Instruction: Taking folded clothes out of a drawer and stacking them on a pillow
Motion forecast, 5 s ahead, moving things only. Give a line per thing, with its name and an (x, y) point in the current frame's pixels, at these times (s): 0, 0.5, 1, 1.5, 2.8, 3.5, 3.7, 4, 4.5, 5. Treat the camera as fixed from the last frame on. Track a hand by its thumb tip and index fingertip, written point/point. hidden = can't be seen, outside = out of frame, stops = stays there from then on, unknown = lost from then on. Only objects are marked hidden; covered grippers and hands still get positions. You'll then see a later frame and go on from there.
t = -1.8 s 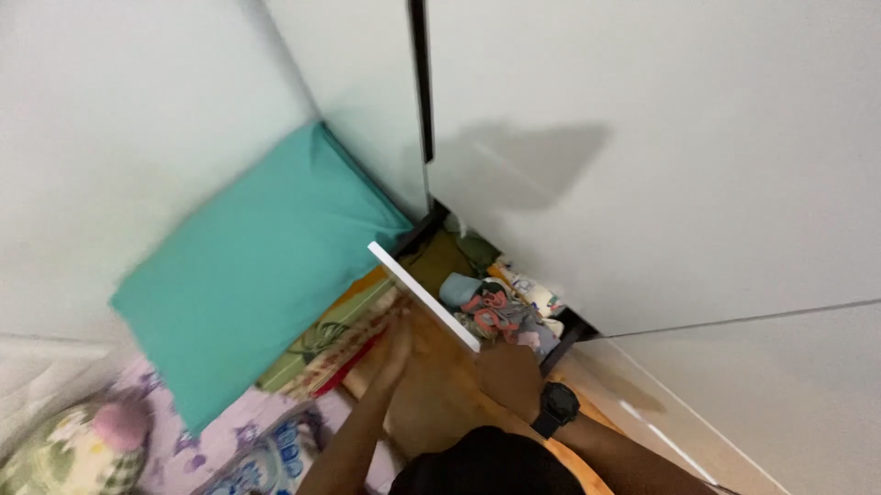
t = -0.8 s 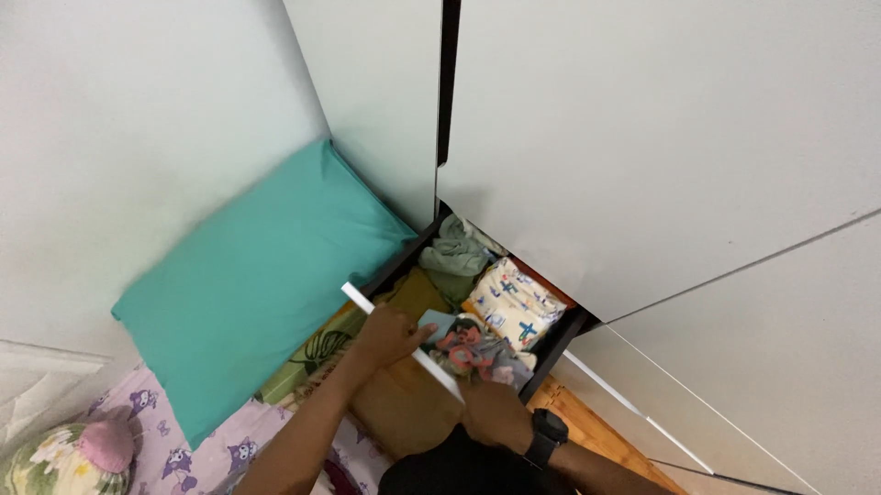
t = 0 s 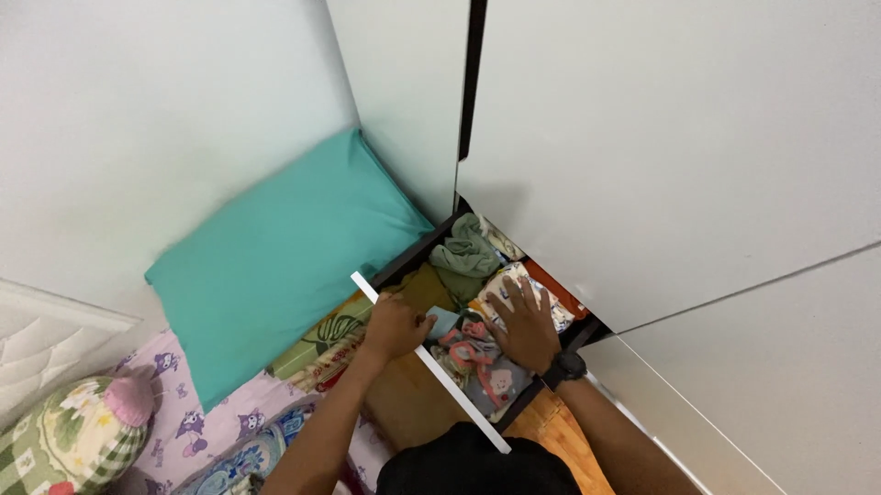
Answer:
cream number-print garment with orange trim: (520, 300) (520, 300) (521, 309) (530, 310) (476, 257) (500, 268) (495, 267) (485, 273) (480, 271) (470, 284)
left hand: (435, 318)/(418, 327) (466, 308)/(460, 305) (505, 306)/(489, 301) (497, 309)/(494, 303) (463, 270)/(460, 253) (491, 280)/(474, 262) (494, 280)/(465, 251) (450, 274)/(463, 278) (456, 261)/(474, 266) (443, 258)/(455, 264)
right hand: (487, 324)/(491, 296) (516, 319)/(510, 297) (521, 313)/(526, 283) (551, 329)/(563, 323) (517, 322)/(523, 293) (502, 285)/(513, 266) (493, 288)/(506, 266) (510, 282)/(516, 267) (483, 290)/(487, 269) (489, 287)/(491, 260)

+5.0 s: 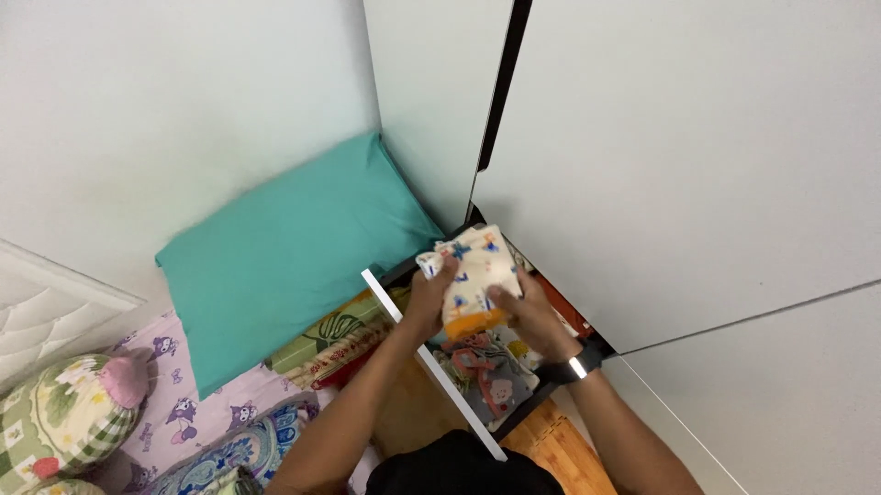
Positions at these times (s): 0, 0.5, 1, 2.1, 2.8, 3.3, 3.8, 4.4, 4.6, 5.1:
dark drawer with white front: (472, 340) (472, 340) (472, 340) (472, 340) (471, 340) (472, 334) (476, 329) (495, 318) (498, 310) (511, 310)
cream number-print garment with orange trim: (472, 279) (475, 283) (446, 277) (459, 282) (406, 262) (396, 265) (417, 254) (413, 264) (417, 270) (402, 303)
left hand: (447, 257)/(459, 265) (463, 276)/(444, 226) (439, 269)/(432, 261) (451, 301)/(447, 288) (385, 267)/(392, 259) (376, 269)/(384, 262) (401, 266)/(411, 257) (398, 277)/(406, 265) (401, 284)/(407, 270) (387, 317)/(393, 305)
right hand: (490, 288)/(494, 263) (487, 292)/(485, 256) (504, 318)/(505, 295) (466, 297)/(472, 279) (425, 389)/(410, 346) (436, 379)/(414, 338) (460, 350)/(437, 319) (469, 338)/(449, 310) (474, 335)/(457, 305) (502, 326)/(486, 304)

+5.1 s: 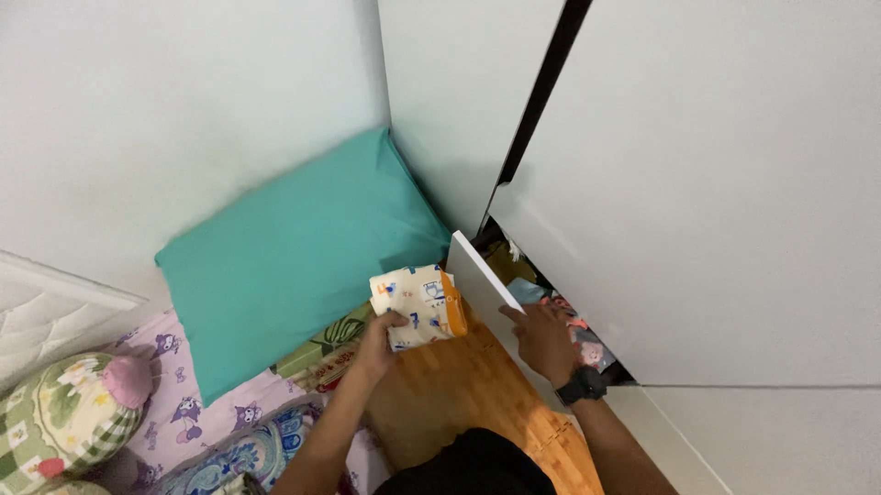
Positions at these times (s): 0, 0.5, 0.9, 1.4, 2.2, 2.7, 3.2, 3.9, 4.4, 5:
dark drawer with white front: (530, 313) (522, 307) (513, 321) (484, 346) (468, 345) (487, 340) (477, 339) stops
cream number-print garment with orange trim: (417, 305) (415, 257) (395, 234) (363, 205) (385, 215) (392, 226) (392, 208) (318, 182) (347, 189) (368, 186)
left hand: (402, 320)/(407, 307) (402, 275)/(403, 260) (384, 249)/(386, 237) (353, 221)/(358, 212) (370, 233)/(372, 221) (376, 242)/(379, 234) (376, 224)/(385, 214) (345, 206)/(295, 155) (352, 206)/(333, 194) (370, 233)/(375, 205)
right hand: (519, 329)/(503, 307) (514, 328)/(495, 310) (513, 356)/(493, 332) (456, 376)/(439, 360) (432, 402)/(412, 387) (433, 387)/(416, 376) (444, 358)/(433, 335) (345, 202)/(348, 175) (375, 225)/(378, 191) (400, 259)/(393, 240)

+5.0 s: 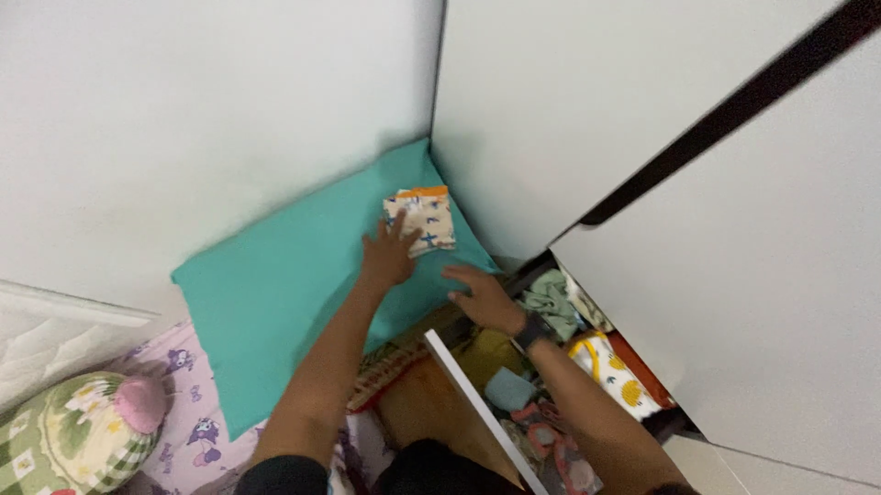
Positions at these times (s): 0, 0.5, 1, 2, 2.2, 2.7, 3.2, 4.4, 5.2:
cream number-print garment with orange trim: (420, 220) (420, 220) (420, 220) (420, 220) (420, 220) (420, 220) (420, 220) (420, 220) (407, 188)
white printed garment with yellow trim: (615, 375) (615, 375) (613, 369) (629, 341) (583, 341) (544, 327) (535, 318) (433, 317) (310, 231)
left hand: (414, 263)/(419, 232) (530, 396)/(535, 362) (560, 429)/(565, 380) (519, 312)/(543, 331) (499, 285)/(554, 292) (474, 289)/(523, 280) (418, 282)/(474, 263) (432, 292)/(416, 268) (328, 223)/(326, 218)
right hand: (454, 300)/(445, 278) (565, 426)/(564, 403) (600, 396)/(629, 361) (598, 366)/(610, 338) (551, 384)/(563, 343) (534, 344)/(526, 301) (588, 296)/(548, 271) (447, 287)/(455, 258) (413, 194)/(425, 185)

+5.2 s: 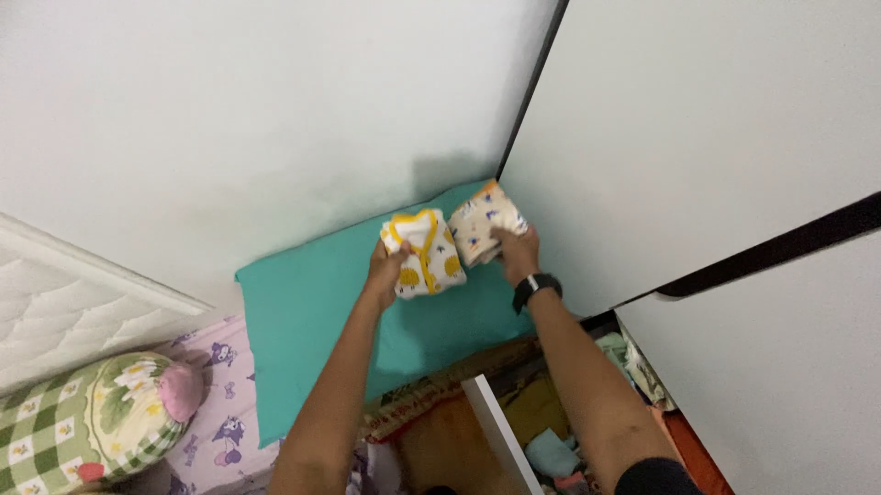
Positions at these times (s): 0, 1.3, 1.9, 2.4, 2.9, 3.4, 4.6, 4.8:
cream number-print garment with orange trim: (486, 223) hidden hidden hidden hidden (464, 223) (473, 222) (482, 223)
white printed garment with yellow trim: (423, 253) (478, 223) (497, 209) (497, 209) (484, 220) (508, 208) (503, 213) (510, 206)
teal pillow: (379, 313) (379, 313) (384, 303) (419, 300) (392, 303) stops
left hand: (408, 241)/(405, 236) (450, 238)/(435, 237) (285, 326)/(255, 343) (352, 325)/(313, 322) (430, 290)/(421, 274) (479, 241)/(467, 235) (484, 242)/(477, 240) (483, 247)/(471, 224)
right hand: (493, 230)/(504, 224) (495, 296)/(503, 273) (509, 282)/(516, 289) (541, 257)/(549, 251) (470, 244)/(495, 238) (514, 223)/(522, 213) (518, 242)/(530, 210) (521, 305)/(530, 281)

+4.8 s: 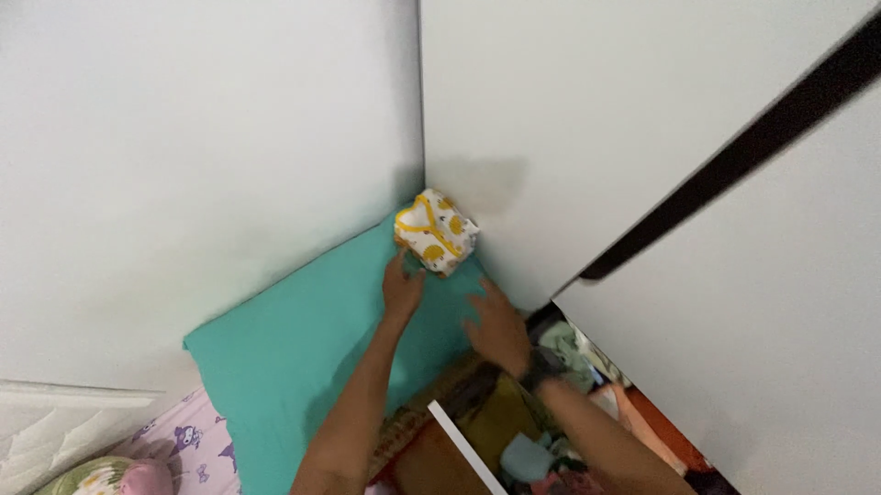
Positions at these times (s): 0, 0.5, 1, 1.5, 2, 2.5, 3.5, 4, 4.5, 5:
cream number-print garment with orange trim: (410, 251) (438, 255) stops
peach baby garment: (640, 426) (640, 426) (640, 426) (640, 426) (634, 429) (628, 450) (450, 238) (439, 214) (455, 214) (455, 214)
left hand: (422, 271)/(406, 250) (452, 265)/(467, 227) (536, 418)/(537, 400) (531, 450)/(532, 426) (537, 450)/(540, 429) (565, 432)/(559, 427) (440, 250)/(441, 245) (440, 233)/(415, 215) (466, 271)/(443, 255) (502, 397)/(503, 388)
right hand: (467, 325)/(472, 297) (566, 436)/(569, 403) (611, 461)/(602, 423) (618, 451)/(640, 412) (627, 459)/(632, 408) (640, 447)/(636, 417) (473, 254)/(488, 235) (500, 314)/(497, 291) (610, 458)/(620, 428) (603, 466)/(614, 403)

